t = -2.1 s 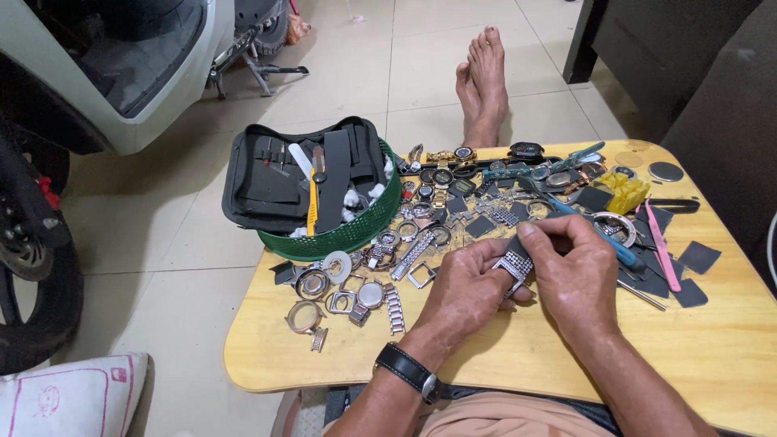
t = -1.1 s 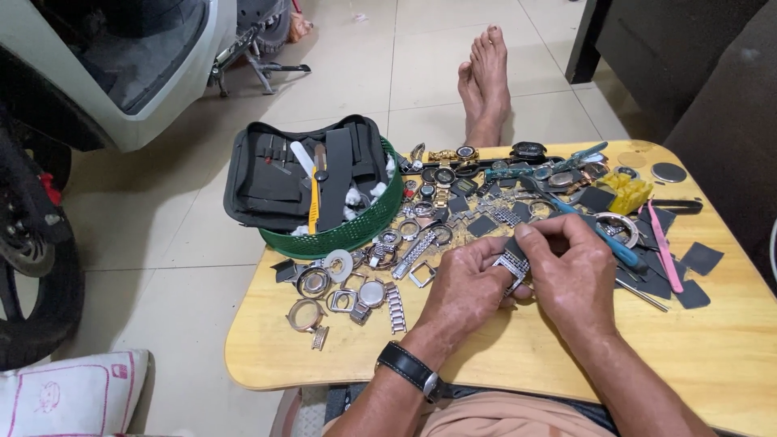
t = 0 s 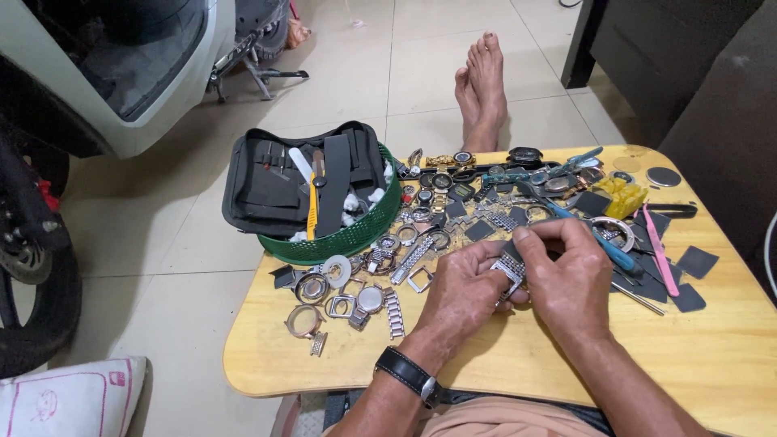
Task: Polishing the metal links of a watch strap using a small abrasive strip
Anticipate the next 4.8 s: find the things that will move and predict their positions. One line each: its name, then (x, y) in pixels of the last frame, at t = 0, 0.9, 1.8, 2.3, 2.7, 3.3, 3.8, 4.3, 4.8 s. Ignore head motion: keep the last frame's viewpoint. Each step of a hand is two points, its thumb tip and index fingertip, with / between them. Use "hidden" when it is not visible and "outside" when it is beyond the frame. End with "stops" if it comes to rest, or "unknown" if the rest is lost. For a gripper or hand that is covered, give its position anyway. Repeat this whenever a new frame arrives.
silver square watch case with metal link strap: (509, 272) (504, 277) (497, 269) (498, 266) (505, 274) (502, 273) (504, 282) (496, 297) (505, 277)
small dark gray abrasive strip: (514, 249) (503, 257) (509, 254) (509, 253) (508, 252) (501, 256) stops
left hand: (503, 282)/(517, 254) (506, 279)/(516, 254) (491, 275)/(503, 246) (494, 271)/(503, 242) (498, 281)/(512, 249) (501, 279)/(508, 243) (509, 271)/(507, 241) (511, 287)/(514, 254) (509, 290)/(506, 248)
right hand: (518, 236)/(528, 239) (511, 244)/(520, 244) (522, 243)/(527, 243) (515, 242)/(523, 242) (515, 240)/(524, 240) (508, 240)/(515, 239) (513, 238)/(521, 237) (503, 245)/(512, 241) (513, 240)/(517, 239)

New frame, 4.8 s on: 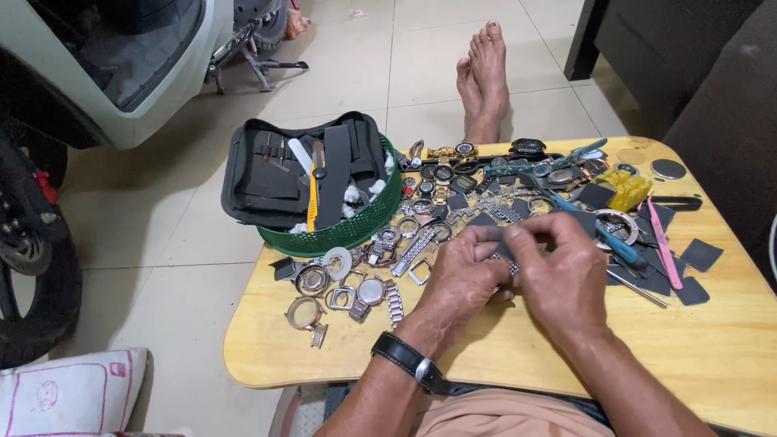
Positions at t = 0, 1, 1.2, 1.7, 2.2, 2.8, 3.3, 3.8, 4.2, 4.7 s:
small dark gray abrasive strip: (504, 250) (527, 243) (514, 246) (516, 244) (531, 239) (519, 248) (513, 252) (512, 255) (520, 254) (519, 250)
left hand: (512, 282)/(509, 240) (514, 270)/(518, 258) (513, 263)/(515, 254) (518, 264)/(519, 250) (521, 270)/(513, 250) (527, 281)/(519, 254) (525, 280)/(504, 242) (533, 285)/(525, 268) (525, 284)/(521, 259) (524, 268)/(524, 263)
right hand: (516, 231)/(520, 230) (537, 224)/(546, 216) (520, 235)/(528, 219) (522, 232)/(532, 223) (537, 228)/(544, 211) (519, 233)/(539, 225) (513, 242)/(527, 222) (513, 246)/(513, 226) (523, 244)/(528, 220) (525, 240)/(531, 207)

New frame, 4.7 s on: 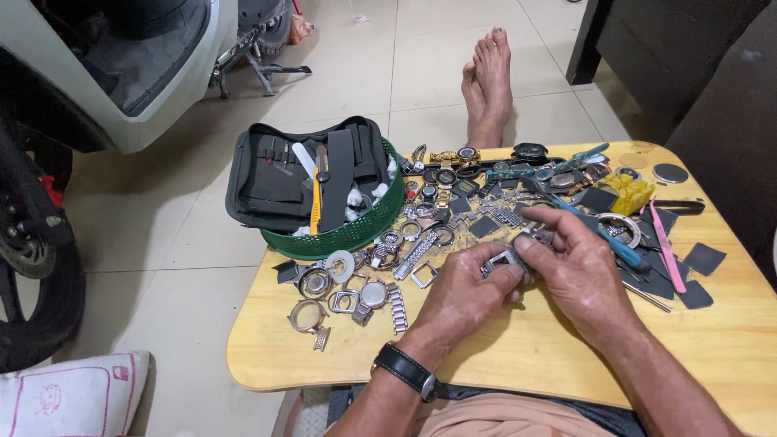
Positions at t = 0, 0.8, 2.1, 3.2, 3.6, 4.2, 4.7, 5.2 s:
silver square watch case with metal link strap: (501, 261) (501, 258) (495, 247) (516, 262) (519, 263) (511, 252) stops
small dark gray abrasive strip: (520, 254) (517, 250) (539, 228) (524, 236) (527, 237) (513, 235) (525, 231) (519, 232)
left hand: (524, 272)/(524, 267) (520, 271)/(521, 259) (498, 243)/(495, 234) (501, 244)/(506, 248) (503, 247)/(511, 251) (515, 264)/(518, 236) (512, 262)/(512, 235) (518, 263)/(521, 238)
right hand: (526, 243)/(530, 211) (519, 239)/(520, 222) (548, 224)/(556, 207) (523, 232)/(537, 209) (528, 226)/(538, 213) (505, 234)/(518, 218) (522, 230)/(535, 213) (522, 228)/(538, 213)

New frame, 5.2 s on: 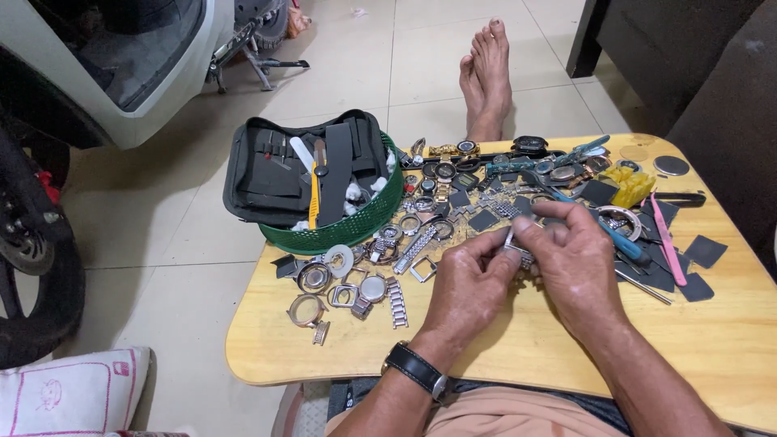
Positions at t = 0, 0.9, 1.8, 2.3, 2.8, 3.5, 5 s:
silver square watch case with metal link strap: (517, 248) (512, 233) (537, 250) (525, 247) (532, 258) (520, 256) (524, 252)
left hand: (519, 258)/(521, 233) (506, 243)/(489, 225) (530, 250)/(524, 247) (515, 247)/(508, 253) (517, 250)/(513, 279) (498, 234)/(513, 257) (502, 235)/(514, 258)
right hand: (522, 223)/(538, 208) (521, 232)/(536, 204) (545, 231)/(528, 210) (538, 232)/(534, 212) (533, 227)/(535, 214) (528, 223)/(541, 207) (528, 222)/(539, 208)

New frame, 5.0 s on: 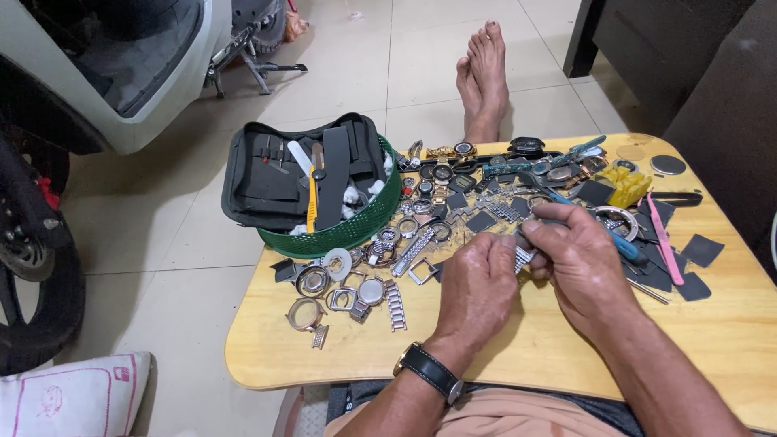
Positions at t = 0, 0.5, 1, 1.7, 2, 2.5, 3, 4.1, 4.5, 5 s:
left hand: (501, 236)/(513, 258) (505, 239)/(517, 261) (512, 246)/(508, 275) (500, 237)/(504, 266) (509, 243)/(511, 272) (517, 248)/(512, 279) (499, 237)/(506, 262) (488, 230)/(506, 257) (495, 231)/(513, 260) (506, 250)/(520, 262)
right hand: (527, 222)/(537, 208) (537, 217)/(546, 206) (536, 225)/(530, 211) (534, 231)/(530, 209) (529, 228)/(529, 208) (535, 219)/(535, 209) (531, 225)/(526, 208) (512, 228)/(537, 202) (537, 215)/(548, 206) (518, 222)/(533, 205)

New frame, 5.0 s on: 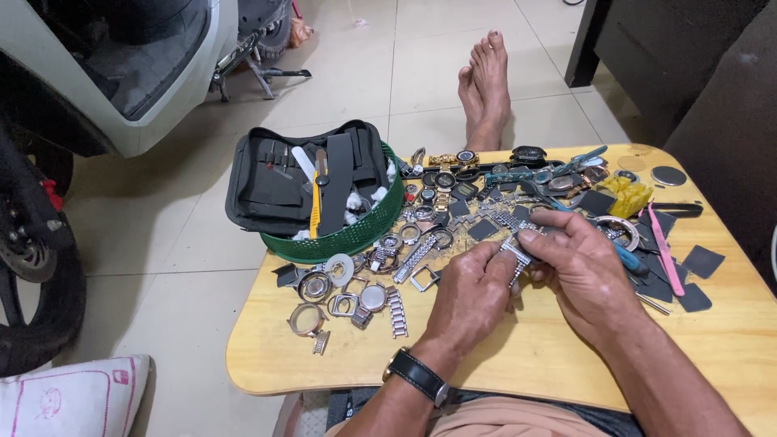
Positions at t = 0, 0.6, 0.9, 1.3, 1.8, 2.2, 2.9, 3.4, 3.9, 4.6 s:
silver square watch case with metal link strap: (516, 257) (532, 269) (530, 268) (514, 268) (523, 267) (521, 263) (522, 261) stops
small dark gray abrasive strip: (521, 240) (509, 245) (512, 245) (505, 250) (512, 251) (521, 245) (521, 236) (527, 236) (520, 240) (533, 231)
left hand: (506, 258)/(520, 270) (516, 267)/(524, 280) (518, 263)/(522, 281) (509, 271)/(512, 278) (514, 274)/(510, 280) (505, 258)/(506, 285) (507, 260)/(522, 279) (491, 252)/(513, 264) (495, 250)/(516, 265) (506, 255)/(526, 271)
right hand: (518, 231)/(533, 214) (515, 242)/(516, 230) (519, 242)/(517, 234) (511, 247)/(508, 241) (516, 246)/(513, 232) (527, 242)/(522, 227) (529, 236)/(536, 221) (528, 234)/(535, 217) (522, 234)/(541, 215) (533, 224)/(545, 213)

